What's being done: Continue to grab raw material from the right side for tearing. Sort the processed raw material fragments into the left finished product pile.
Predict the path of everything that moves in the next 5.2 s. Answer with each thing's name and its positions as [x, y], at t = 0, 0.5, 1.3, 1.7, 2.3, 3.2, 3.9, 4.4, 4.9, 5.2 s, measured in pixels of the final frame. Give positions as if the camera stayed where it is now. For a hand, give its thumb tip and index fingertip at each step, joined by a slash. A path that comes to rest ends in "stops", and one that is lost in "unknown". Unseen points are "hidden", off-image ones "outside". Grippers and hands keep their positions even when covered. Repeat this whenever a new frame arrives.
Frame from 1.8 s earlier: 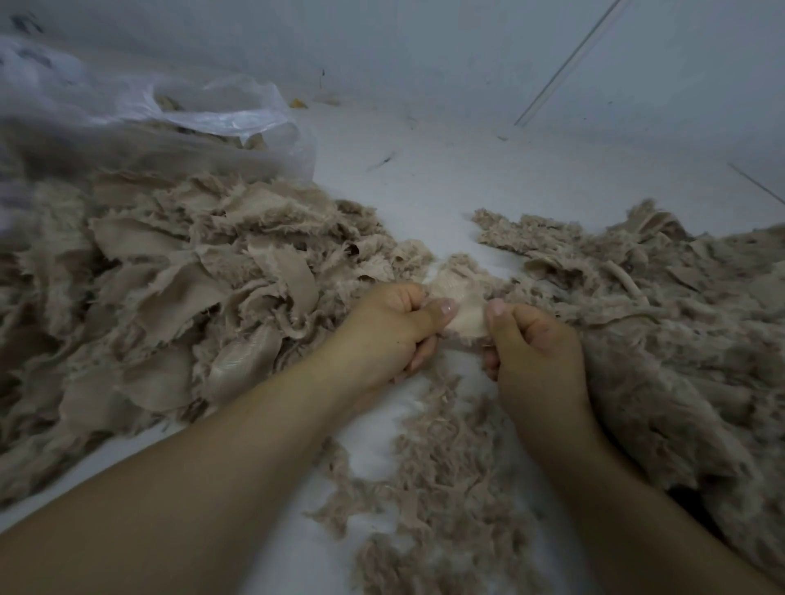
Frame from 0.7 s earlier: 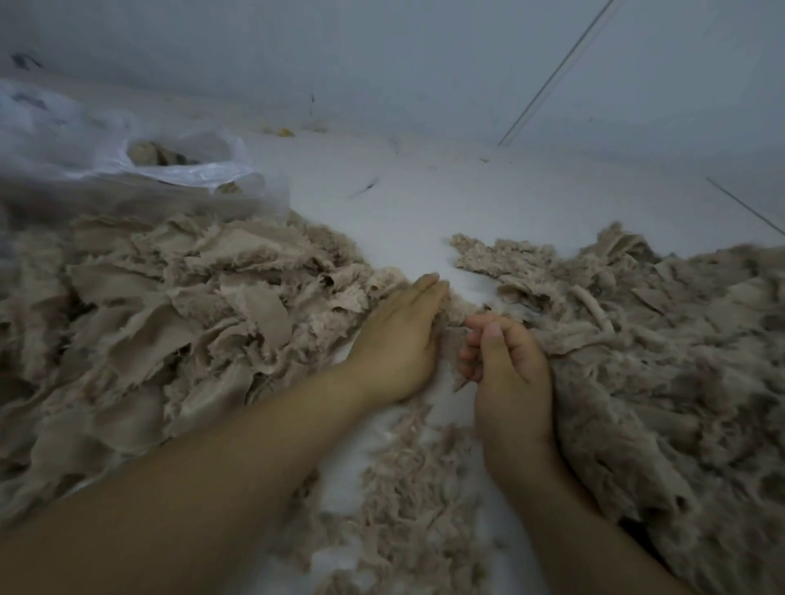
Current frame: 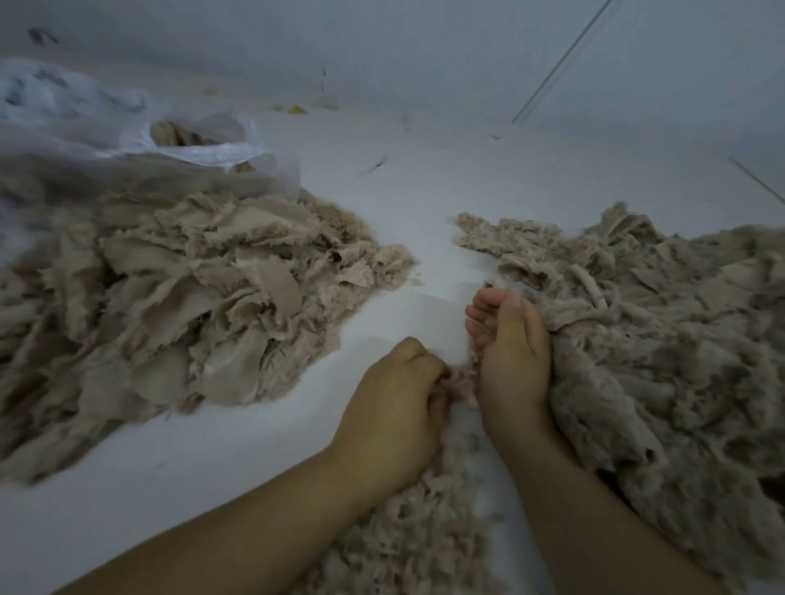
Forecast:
beige fabric scrap: [457, 384] [428, 344] [427, 347] [437, 327] [437, 327] [429, 345] [421, 334] [415, 327] [430, 345] [434, 335]
left hand: [440, 386]/[444, 385] [412, 320]/[413, 350] [420, 313]/[408, 350] [450, 317]/[437, 346] [421, 312]/[415, 324] [414, 317]/[418, 331] [405, 306]/[412, 311] [434, 341]/[428, 298] [425, 327]/[419, 340] [407, 290]/[401, 314]
right hand: [513, 300]/[481, 297] [443, 309]/[450, 347] [446, 312]/[453, 308] [450, 330]/[432, 340] [468, 303]/[452, 334] [463, 300]/[458, 306] [454, 305]/[446, 303] [436, 317]/[437, 313] [439, 315]/[437, 300] [448, 324]/[445, 297]

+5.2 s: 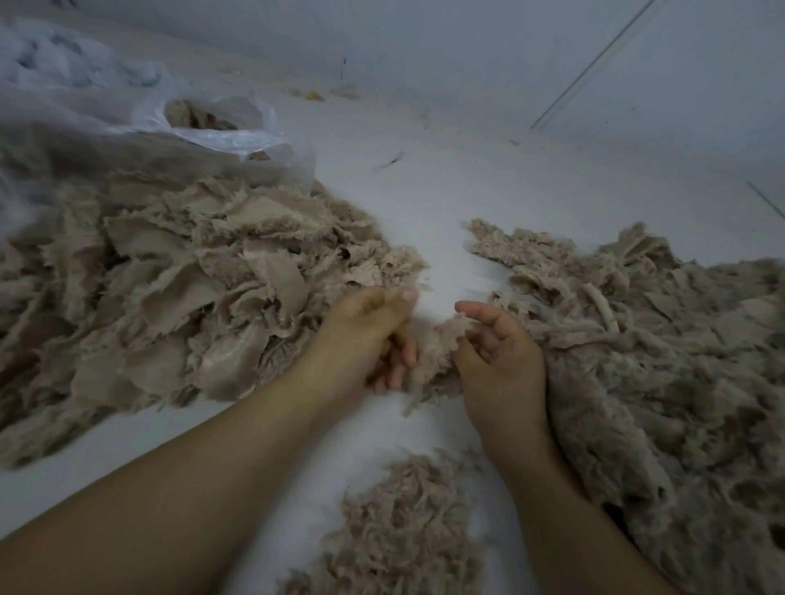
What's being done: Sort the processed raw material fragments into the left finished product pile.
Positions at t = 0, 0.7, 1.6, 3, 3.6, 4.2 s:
beige fabric scrap: [439, 346] [441, 340] [326, 260] hidden hidden hidden
beige fabric scrap: [435, 389] [435, 389] [457, 363] [434, 335] [428, 333] [446, 321]
left hand: [416, 298]/[408, 322] [414, 310]/[414, 338] [443, 361]/[436, 363] [436, 337]/[447, 318] [409, 317]/[410, 333] [426, 321]/[414, 352]
right hand: [455, 335]/[454, 308] [460, 323]/[471, 312] [501, 314]/[482, 306] [426, 339]/[420, 343] [442, 328]/[444, 314] [432, 324]/[433, 329]

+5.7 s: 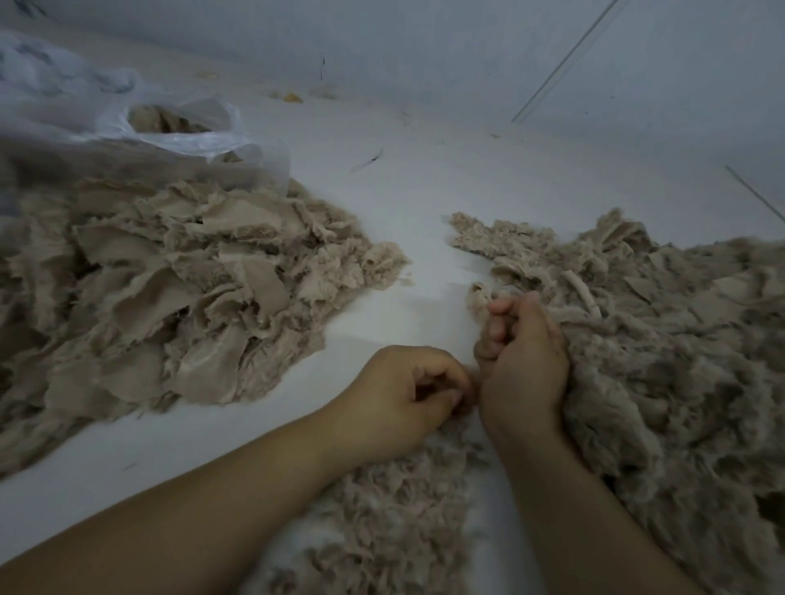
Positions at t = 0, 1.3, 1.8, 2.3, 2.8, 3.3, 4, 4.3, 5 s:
beige fabric scrap: [481, 302] [469, 361] [449, 352] [440, 336] [428, 359] [445, 353] [422, 368] [451, 342] [465, 329]
left hand: [448, 388]/[473, 393] [440, 362]/[449, 367] [423, 353]/[435, 355] [413, 314]/[421, 329] [428, 323]/[429, 335] [397, 308]/[394, 325] [397, 303]/[394, 324] [428, 354]/[401, 369] [421, 422]/[408, 440]
right hand: [524, 292]/[489, 310] [494, 329]/[483, 319] [469, 330]/[460, 353] [459, 356]/[464, 315] [440, 340]/[444, 351] [467, 327]/[466, 355] [446, 333]/[449, 365] [473, 321]/[440, 337] [468, 322]/[467, 356]

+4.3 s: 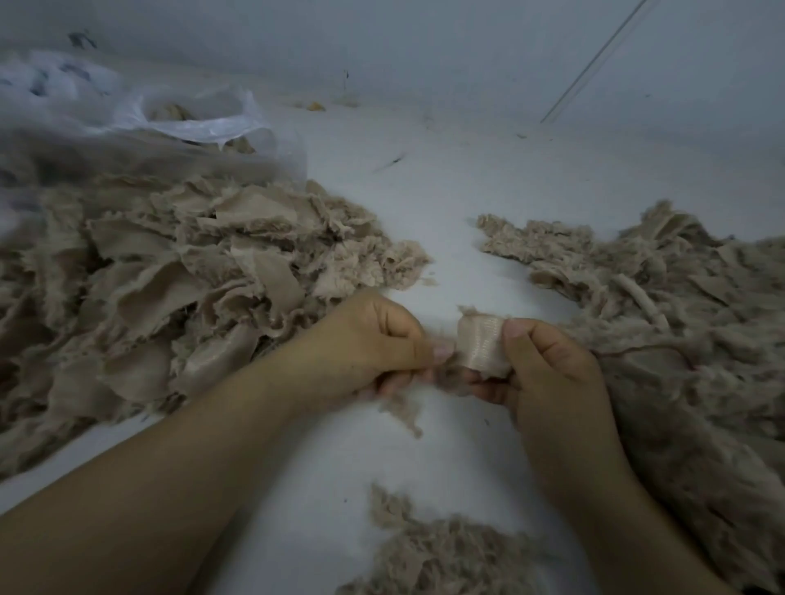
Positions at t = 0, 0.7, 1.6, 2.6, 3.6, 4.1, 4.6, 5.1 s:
beige fabric scrap: [481, 343] [497, 328] [461, 356] [469, 316] [468, 344] [461, 338] [444, 384] [482, 333]
left hand: [454, 356]/[424, 373] [448, 434]/[432, 455] [462, 334]/[440, 362] [447, 326]/[455, 324] [448, 325]/[451, 340] [469, 353]/[460, 344] [451, 314]/[451, 332] [496, 393]/[461, 398]
right hand: [506, 321]/[468, 338] [499, 322]/[500, 360] [495, 319]/[494, 381] [491, 322]/[476, 330] [494, 320]/[460, 350] [481, 332]/[469, 343] [460, 351]/[445, 367] [505, 325]/[494, 348]

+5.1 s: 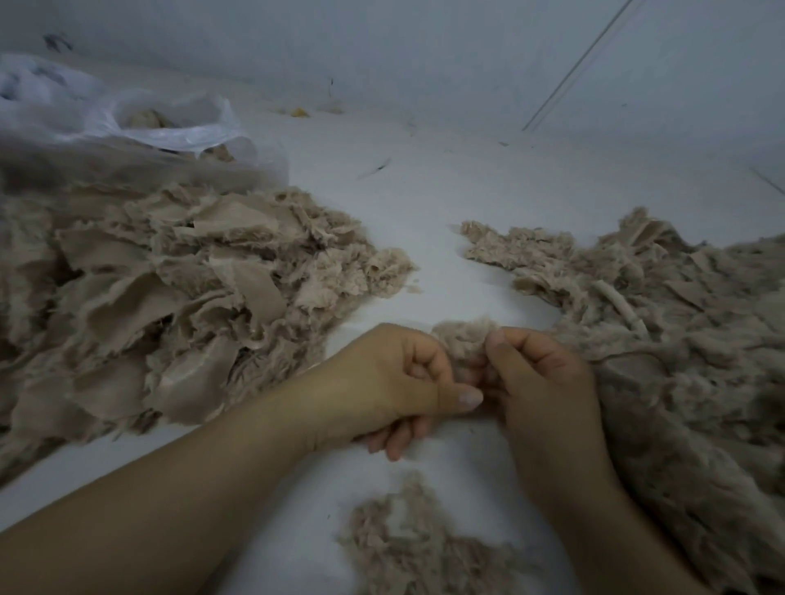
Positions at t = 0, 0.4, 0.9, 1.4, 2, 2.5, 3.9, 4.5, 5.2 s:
beige fabric scrap: [465, 341] [467, 347] [473, 370] [446, 360] [444, 351] [334, 209] hidden hidden hidden
left hand: [479, 402]/[445, 408] [431, 368]/[458, 336] [461, 382]/[465, 356] [437, 339]/[435, 344] [436, 307]/[426, 354] [453, 364]/[465, 317] [439, 318]/[453, 316] [468, 345]/[445, 326] [422, 335]/[428, 319]
right hand: [488, 333]/[477, 357] [484, 342]/[474, 367] [492, 339]/[491, 376] [455, 348]/[444, 364] [465, 341]/[455, 368] [487, 341]/[469, 353] [475, 331]/[478, 309] [464, 342]/[460, 351] [474, 346]/[472, 360]

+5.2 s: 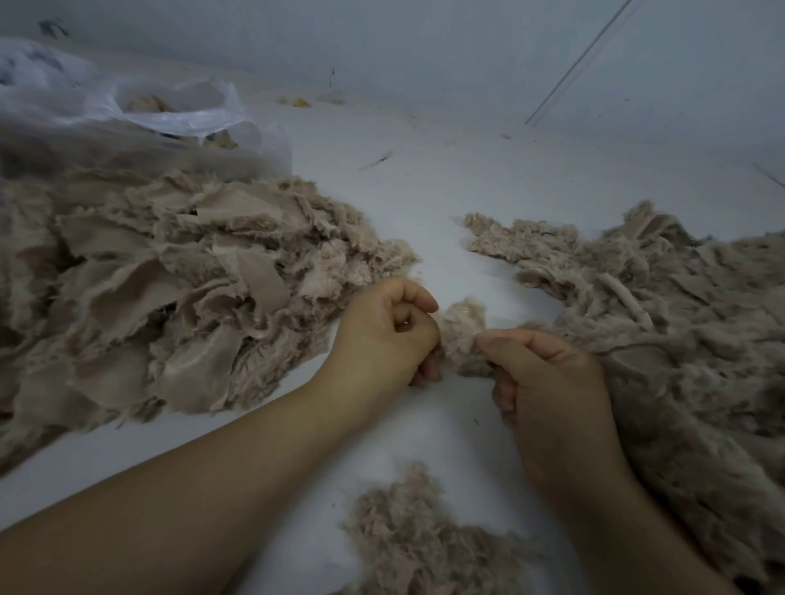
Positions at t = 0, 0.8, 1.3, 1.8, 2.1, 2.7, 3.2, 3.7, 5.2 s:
beige fabric scrap: [462, 331] [457, 340] [472, 328] [294, 172] [277, 182] stops
beige fabric scrap: hidden hidden hidden [465, 348] [473, 355] [465, 296] [485, 317] [454, 345] [474, 334]
left hand: [427, 326]/[433, 310] [452, 320]/[442, 337] [458, 333]/[436, 361] [407, 266]/[384, 237] [461, 354]/[462, 348] [429, 305]/[439, 300] [475, 341]/[452, 338] [464, 318]/[446, 335] [449, 321]/[473, 318]
right hand: [479, 337]/[478, 351] [475, 334]/[470, 346] [497, 322]/[487, 335] [497, 324]/[486, 333] [503, 326]/[489, 317] [489, 327]/[482, 321] [482, 321]/[456, 340] [468, 330]/[447, 353] [475, 332]/[473, 313]

